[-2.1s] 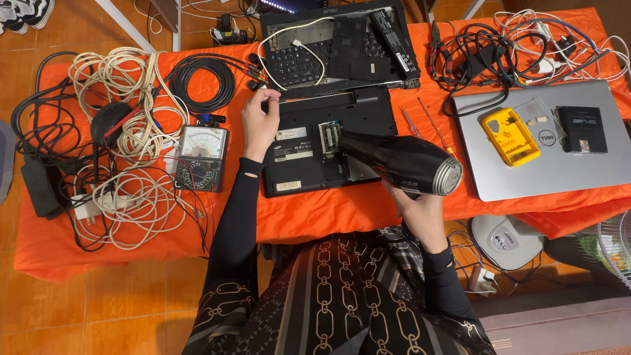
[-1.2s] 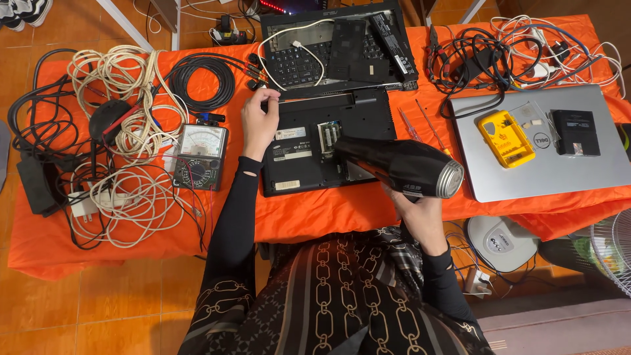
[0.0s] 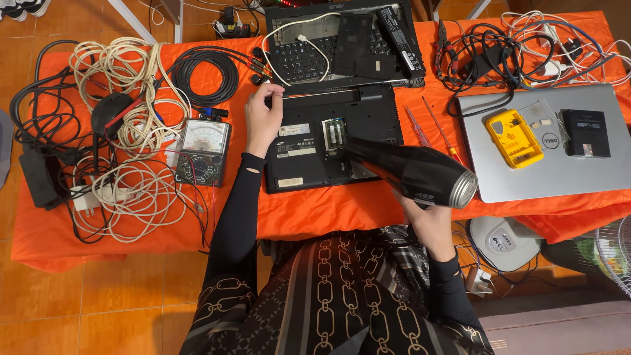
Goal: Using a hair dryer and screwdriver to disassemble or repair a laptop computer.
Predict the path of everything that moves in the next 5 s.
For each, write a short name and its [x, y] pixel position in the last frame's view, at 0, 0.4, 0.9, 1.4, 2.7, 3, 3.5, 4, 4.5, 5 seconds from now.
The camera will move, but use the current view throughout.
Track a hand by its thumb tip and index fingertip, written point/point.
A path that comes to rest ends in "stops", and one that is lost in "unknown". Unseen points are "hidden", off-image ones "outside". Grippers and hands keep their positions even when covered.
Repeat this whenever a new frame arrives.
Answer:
black hair dryer: [422, 174] [423, 175] [439, 175] [452, 178] [429, 194] [435, 192] [449, 192] [460, 189] [462, 185] [465, 185]
right hand: [397, 194]/[400, 190] [397, 196]/[401, 190] [413, 196]/[417, 196] [426, 198]/[431, 196] [412, 216]/[415, 207] [415, 214]/[419, 208] [423, 211]/[428, 210] [430, 208]/[438, 210] [434, 206]/[440, 210] [437, 203]/[446, 196]

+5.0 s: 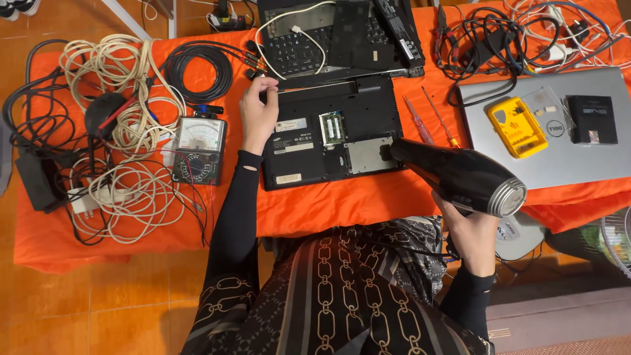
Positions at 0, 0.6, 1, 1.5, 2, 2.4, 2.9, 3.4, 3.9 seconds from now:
black hair dryer: [464, 177] [462, 183] [444, 180] [419, 177] [391, 140] [277, 64] [194, 38] [197, 54] [181, 54]
left hand: [272, 87]/[274, 83] [272, 89]/[274, 86] [271, 90]/[274, 86] [272, 88]/[275, 85] [253, 75]/[249, 65] [191, 90]/[182, 81] [178, 99]/[175, 93] [189, 94]/[192, 91] [223, 87]/[228, 83]
right hand: [437, 195]/[447, 188] [439, 204]/[448, 207] [425, 195]/[434, 183] [401, 200]/[405, 194] [375, 167]/[378, 169] [275, 102]/[290, 116] [197, 61]/[207, 72] [197, 65]/[210, 77] [245, 84]/[244, 79]

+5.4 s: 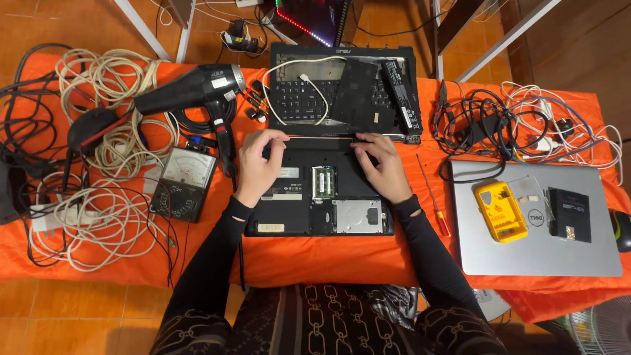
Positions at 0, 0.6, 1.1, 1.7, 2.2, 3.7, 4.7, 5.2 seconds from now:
left hand: [279, 140]/[285, 140] [277, 139]/[282, 138] [274, 136]/[279, 135] [274, 136]/[280, 135] [280, 138]/[284, 137] [312, 171]/[311, 151] [331, 248]/[346, 202] [325, 238]/[344, 193]
right hand: [358, 153]/[354, 146] [357, 152]/[354, 146] [358, 150]/[354, 145] [360, 152]/[356, 147] [359, 152]/[355, 146] [367, 142]/[363, 138] [372, 139]/[365, 136] [372, 138]/[364, 135]

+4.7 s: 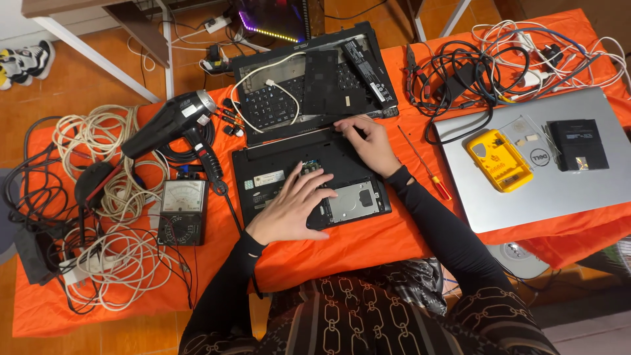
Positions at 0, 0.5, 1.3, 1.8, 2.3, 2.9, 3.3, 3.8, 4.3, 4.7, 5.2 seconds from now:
long screwdriver with yellow and red handle: [424, 164] [424, 164] [424, 164] [424, 164] [424, 164] [424, 164] [424, 164] [437, 168] [475, 188] [448, 189] [429, 191]
left hand: [328, 242]/[332, 194] [320, 234]/[328, 187] [321, 204]/[317, 175] [322, 206]/[316, 171] [320, 204]/[314, 167] [318, 205]/[306, 155] [327, 207]/[303, 153] [356, 223]/[345, 171] [378, 228]/[367, 177] [371, 223]/[366, 179] [370, 221]/[366, 181]
right hand: [345, 126]/[338, 125] [345, 126]/[337, 125] [341, 129]/[336, 127] [340, 130]/[336, 129] [340, 130]/[335, 130] [345, 128]/[337, 127] [410, 140]/[409, 134] [447, 189]/[454, 188] [489, 184]/[492, 177] [477, 183]/[474, 164] [447, 185]/[444, 170]

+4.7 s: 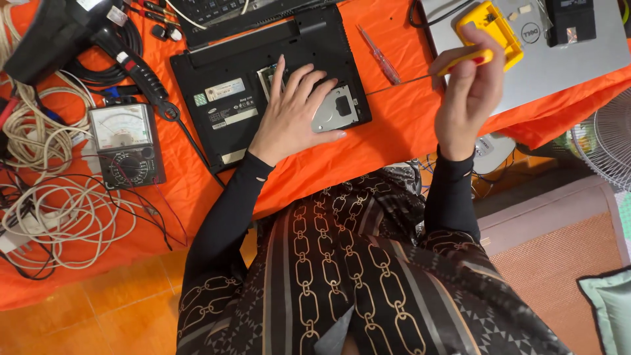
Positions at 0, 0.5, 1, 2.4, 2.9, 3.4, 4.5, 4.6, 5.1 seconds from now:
long screwdriver with yellow and red handle: [432, 75] [410, 81] [408, 82] [377, 82] [373, 85] [383, 83] stops
left hand: [343, 135]/[332, 81] [342, 133]/[332, 84] [341, 132]/[331, 83] [339, 133]/[326, 81] [340, 136]/[328, 84] [338, 133]/[334, 88] [337, 136]/[345, 101] stops
right hand: [469, 60]/[464, 37] [433, 68]/[427, 50] [429, 68]/[427, 48] [366, 76]/[373, 63] [374, 71]/[377, 62] [382, 70]/[392, 61] [390, 74]/[397, 59] [394, 77]/[398, 52] [393, 78]/[400, 57]

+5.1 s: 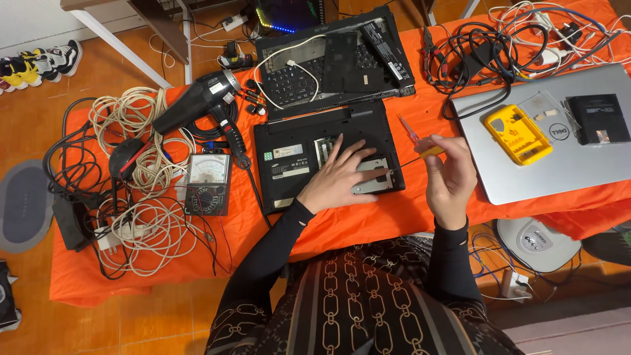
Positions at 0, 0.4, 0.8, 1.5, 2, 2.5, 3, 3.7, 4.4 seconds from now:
right hand: [426, 155]/[432, 139] [416, 154]/[428, 142] [422, 154]/[428, 133] [425, 155]/[429, 135] [420, 157]/[426, 143] [419, 151]/[421, 127] [422, 143]/[428, 121] [413, 155]/[424, 141] [416, 161]/[422, 146]

